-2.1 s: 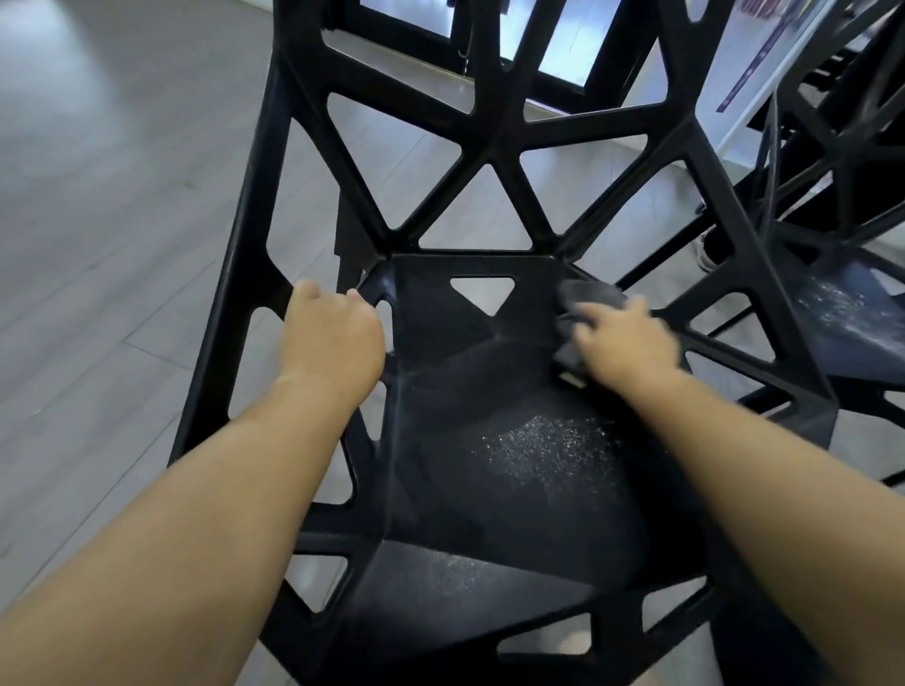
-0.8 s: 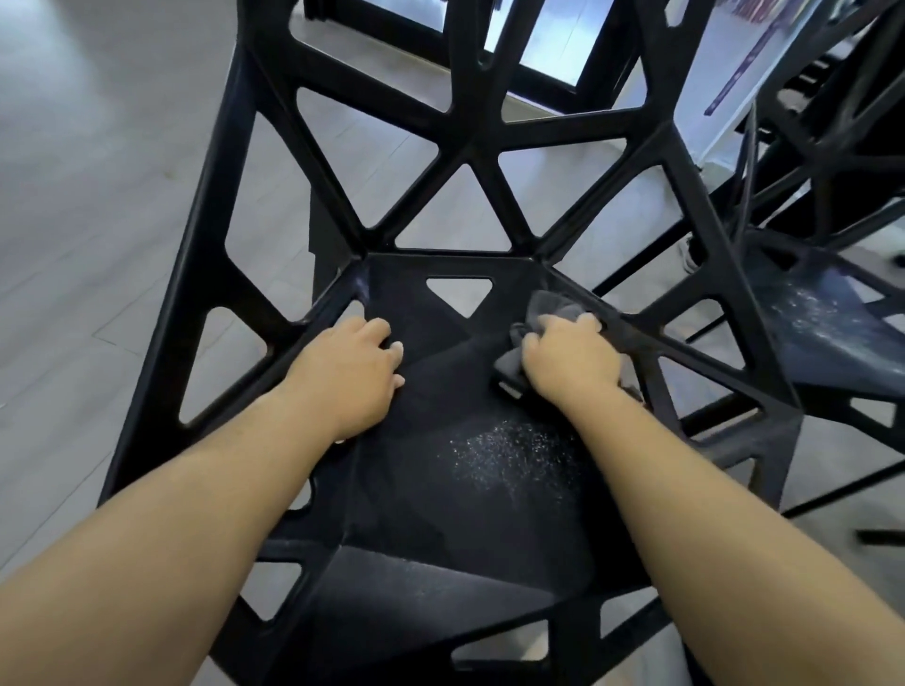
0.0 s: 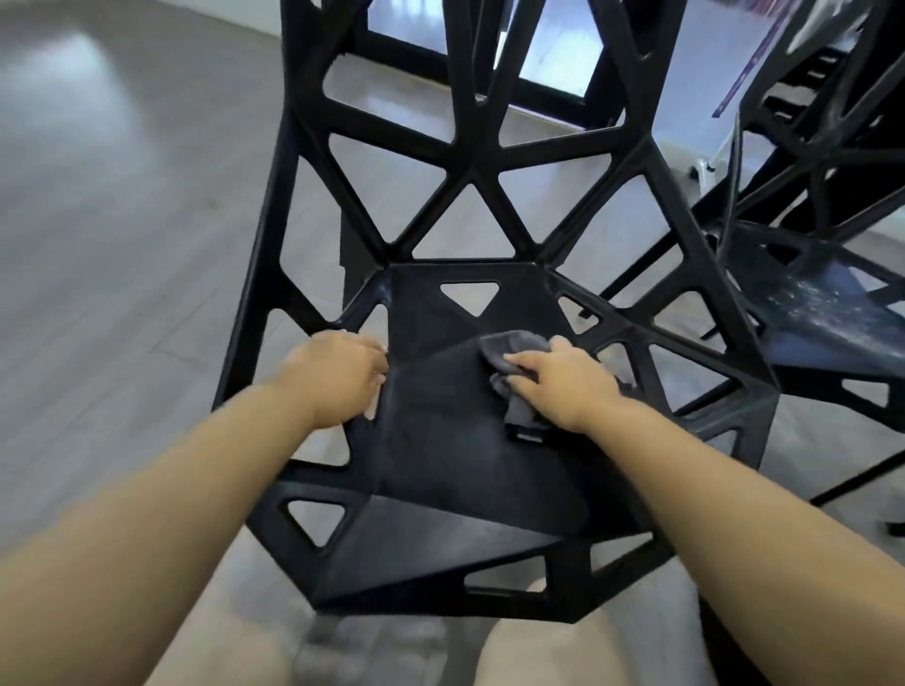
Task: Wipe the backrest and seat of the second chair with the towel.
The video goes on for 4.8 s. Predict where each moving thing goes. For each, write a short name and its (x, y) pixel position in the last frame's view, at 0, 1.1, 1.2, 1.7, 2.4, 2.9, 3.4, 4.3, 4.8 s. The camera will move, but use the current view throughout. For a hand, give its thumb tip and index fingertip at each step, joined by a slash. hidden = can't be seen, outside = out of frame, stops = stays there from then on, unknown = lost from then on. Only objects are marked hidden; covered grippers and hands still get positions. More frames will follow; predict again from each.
dark gray towel: (518, 376) (403, 446) (487, 421) (507, 435) (661, 332) (619, 319) (665, 337) (689, 404) (649, 451)
black geometric cutout chair: (467, 337) (462, 349) (460, 349) (473, 346) (487, 341) (491, 337) (490, 339) (492, 343) (495, 345)
left hand: (382, 363)/(383, 367) (324, 434)/(283, 469) (328, 430)/(287, 464) (402, 432)/(399, 424) (473, 401)/(447, 396) (463, 437)/(449, 426) (482, 399)/(457, 397) (492, 438)/(482, 442) (474, 452)/(467, 442)
right hand: (513, 371)/(511, 354) (389, 431)/(377, 405) (486, 414)/(480, 392) (506, 434)/(494, 412) (665, 338)/(675, 328) (625, 321)/(628, 314) (674, 338)/(673, 324) (685, 399)/(679, 374) (650, 443)/(643, 417)

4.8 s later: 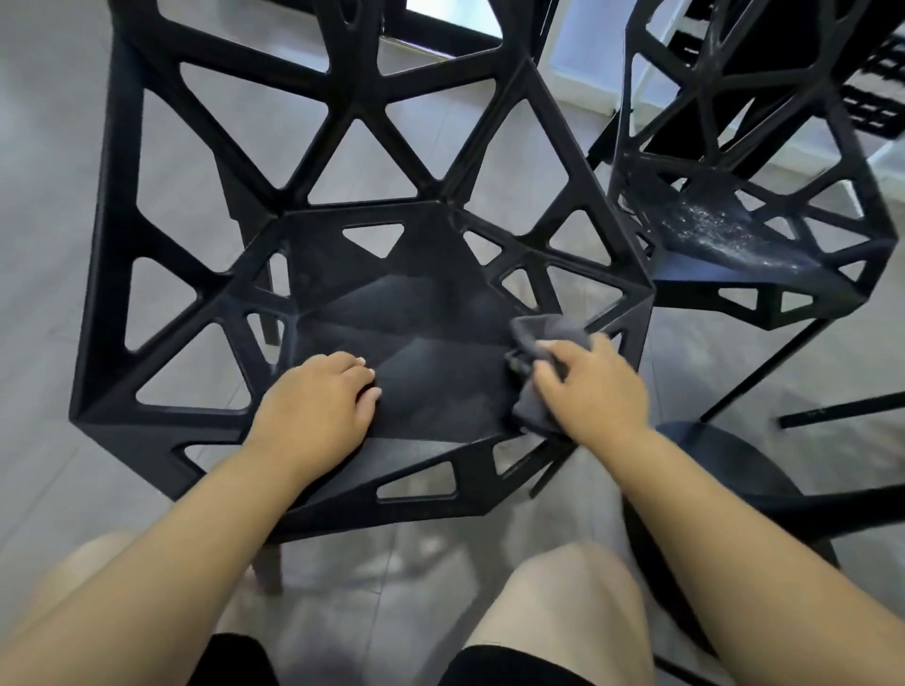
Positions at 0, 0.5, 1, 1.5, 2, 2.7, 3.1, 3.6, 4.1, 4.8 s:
dark gray towel: (539, 365) (378, 414) (420, 344) (340, 345) (315, 401) (496, 347) (491, 379) (492, 386) (505, 408) (601, 306)
black geometric cutout chair: (385, 280) (374, 283) (376, 252) (364, 244) (355, 244) (372, 249) (385, 251) (374, 266) (362, 293) (366, 284)
left hand: (373, 386)/(369, 378) (282, 433)/(263, 408) (276, 361)/(276, 359) (203, 355)/(199, 333) (200, 351)/(201, 335) (323, 405)/(303, 374) (380, 475)/(375, 377) (292, 505)/(317, 400) (287, 548)/(302, 444) (440, 379)/(402, 369)
right hand: (538, 357)/(534, 336) (379, 433)/(382, 416) (415, 354)/(421, 351) (337, 352)/(340, 344) (316, 406)/(311, 389) (485, 353)/(494, 336) (487, 385)/(488, 356) (487, 381)/(489, 362) (500, 400)/(504, 383) (601, 318)/(612, 314)

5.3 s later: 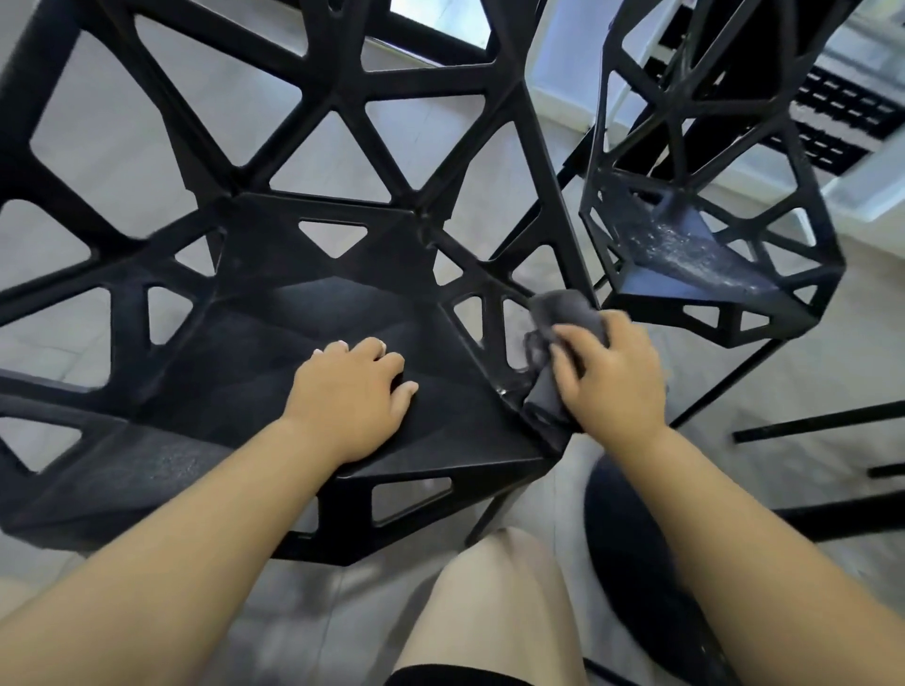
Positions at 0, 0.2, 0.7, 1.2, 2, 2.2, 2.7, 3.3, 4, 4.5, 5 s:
dark gray towel: (557, 347) (522, 368) (552, 312) (507, 305) (470, 301) (458, 279) (432, 274) (470, 213) (431, 235) (503, 157) (528, 188)
black geometric cutout chair: (332, 280) (333, 280) (334, 277) (328, 275) (328, 264) stops
left hand: (414, 376)/(399, 359) (417, 376)/(399, 362) (410, 365)/(383, 363) (412, 359)/(405, 319) (387, 308)/(373, 303) (377, 307)/(357, 298) (376, 309)/(354, 303) (381, 296)/(369, 261) (387, 310)/(359, 296) (386, 307)/(365, 295) (409, 308)/(406, 316)
right hand: (558, 342)/(561, 333) (529, 367)/(531, 355) (516, 314)/(518, 290) (495, 296)/(482, 274) (459, 295)/(454, 277) (456, 261)/(457, 241) (418, 249)/(418, 242) (459, 187)/(464, 163) (429, 206)/(426, 190) (514, 108)/(515, 101) (527, 138)/(536, 117)

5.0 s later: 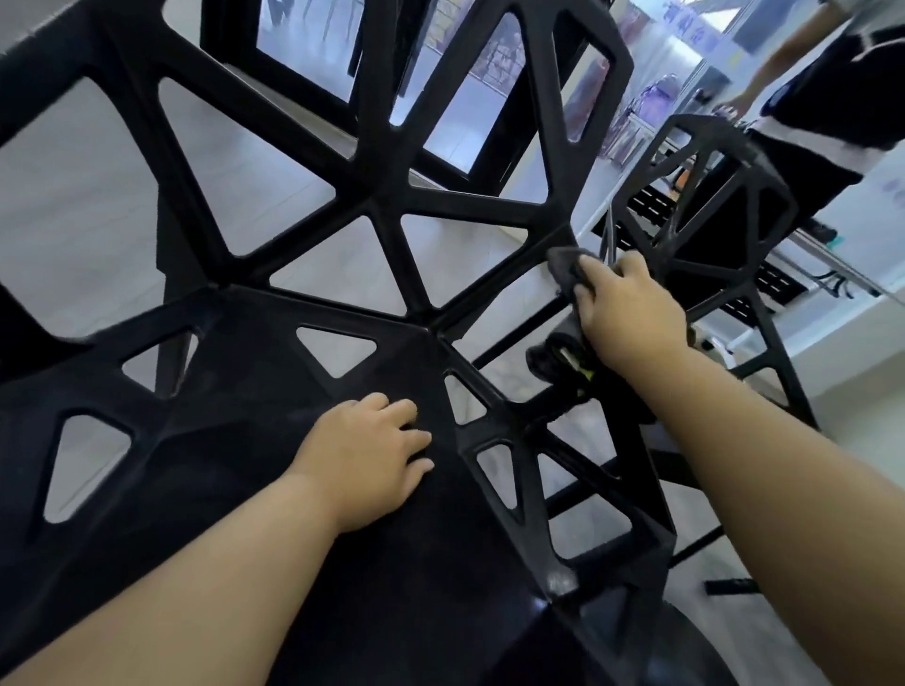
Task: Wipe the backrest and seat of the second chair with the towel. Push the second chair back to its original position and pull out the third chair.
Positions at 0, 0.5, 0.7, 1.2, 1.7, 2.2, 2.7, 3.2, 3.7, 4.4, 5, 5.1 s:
dark gray towel: (573, 332) (608, 467) (591, 436) (630, 585) (530, 556) (517, 571) (544, 637) (475, 520) outside outside hidden hidden
black geometric cutout chair: (334, 393) (330, 397) (331, 395) (334, 406) (333, 412) (333, 408) (330, 408) (328, 410) (337, 414) (365, 323) stops
left hand: (430, 462)/(415, 463) (443, 448)/(449, 414) (439, 445)/(439, 413) (466, 549)/(452, 496) (436, 577)/(433, 535) (395, 551)/(386, 535) (382, 536)/(357, 550) (386, 545)/(373, 537) (384, 588)/(374, 556) unknown
right hand: (582, 284)/(588, 263) (611, 450)/(606, 415) (600, 410)/(600, 377) (651, 550)/(654, 509) (533, 504)/(505, 485) (500, 508)/(489, 524) (517, 553)/(502, 561) (464, 463)/(460, 469) (601, 677)/(571, 604) outside unknown

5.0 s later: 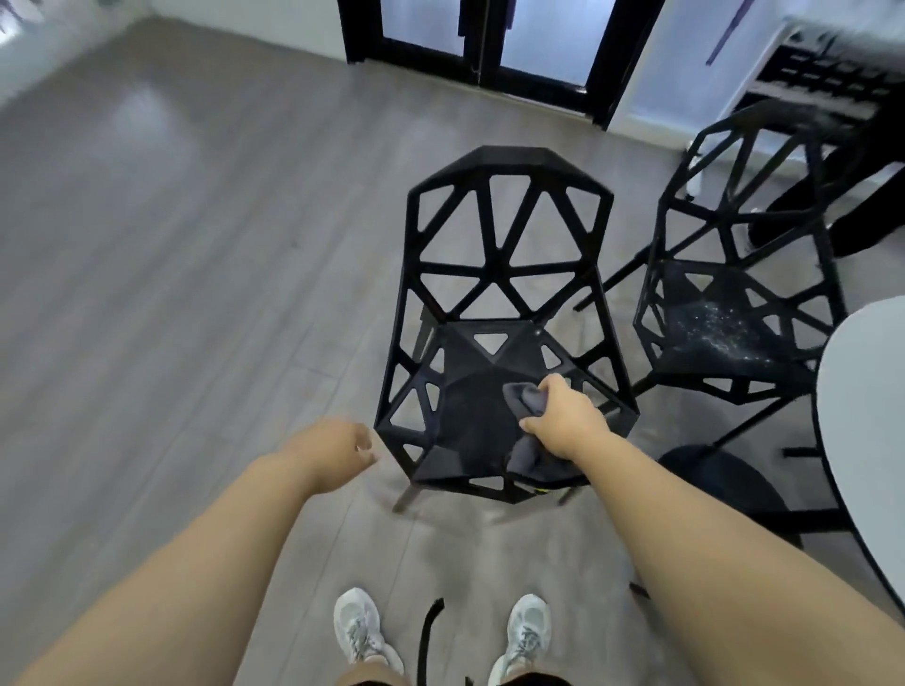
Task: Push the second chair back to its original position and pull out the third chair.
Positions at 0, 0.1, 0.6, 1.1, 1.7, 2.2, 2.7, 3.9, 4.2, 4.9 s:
dark gray towel: (530, 431) (497, 424) (412, 335) (399, 203) (447, 185) (466, 173) (449, 182) (351, 319) (355, 390) (397, 462)
black geometric cutout chair: (498, 339) (498, 339) (498, 339) (498, 339) (498, 339) (498, 339) (498, 339) (495, 421) (510, 444) (534, 471)
left hand: (379, 450)/(370, 448) (327, 427)/(318, 424) (223, 300)/(222, 298) (270, 172)/(270, 179) (392, 120)/(395, 128) (498, 132)/(519, 139) (543, 155)/(563, 174) (496, 245)/(502, 261) (476, 267)/(485, 281) (485, 301)/(493, 308)
right hand: (525, 419)/(542, 395) (487, 403)/(508, 378) (407, 298)/(429, 297) (403, 176)/(420, 178) (462, 159)/(481, 175) (477, 140)/(500, 172) (471, 147)/(492, 177) (397, 293)/(416, 305) (400, 347)/(412, 356) (450, 431)/(463, 425)

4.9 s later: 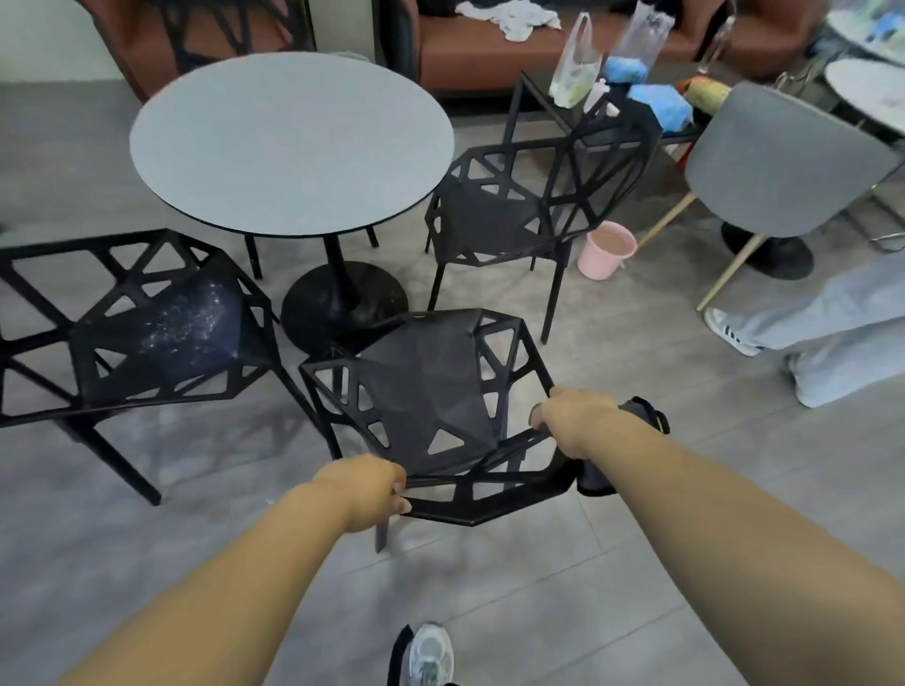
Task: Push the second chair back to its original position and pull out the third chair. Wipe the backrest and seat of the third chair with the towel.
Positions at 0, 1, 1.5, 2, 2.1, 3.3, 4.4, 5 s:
dark gray towel: (622, 446) (53, 397) outside outside outside outside outside outside
black geometric cutout chair: (438, 417) (428, 375) (428, 375) (428, 375) (428, 375) (428, 375) hidden hidden
black geometric cutout chair with white dust: (134, 332) (134, 332) (134, 332) (119, 347) (114, 349) (64, 432) (81, 408) (55, 388)
left hand: (406, 497)/(395, 492) outside outside outside outside outside outside outside
right hand: (567, 429)/(541, 432) (26, 383)/(33, 350) outside outside outside outside outside outside

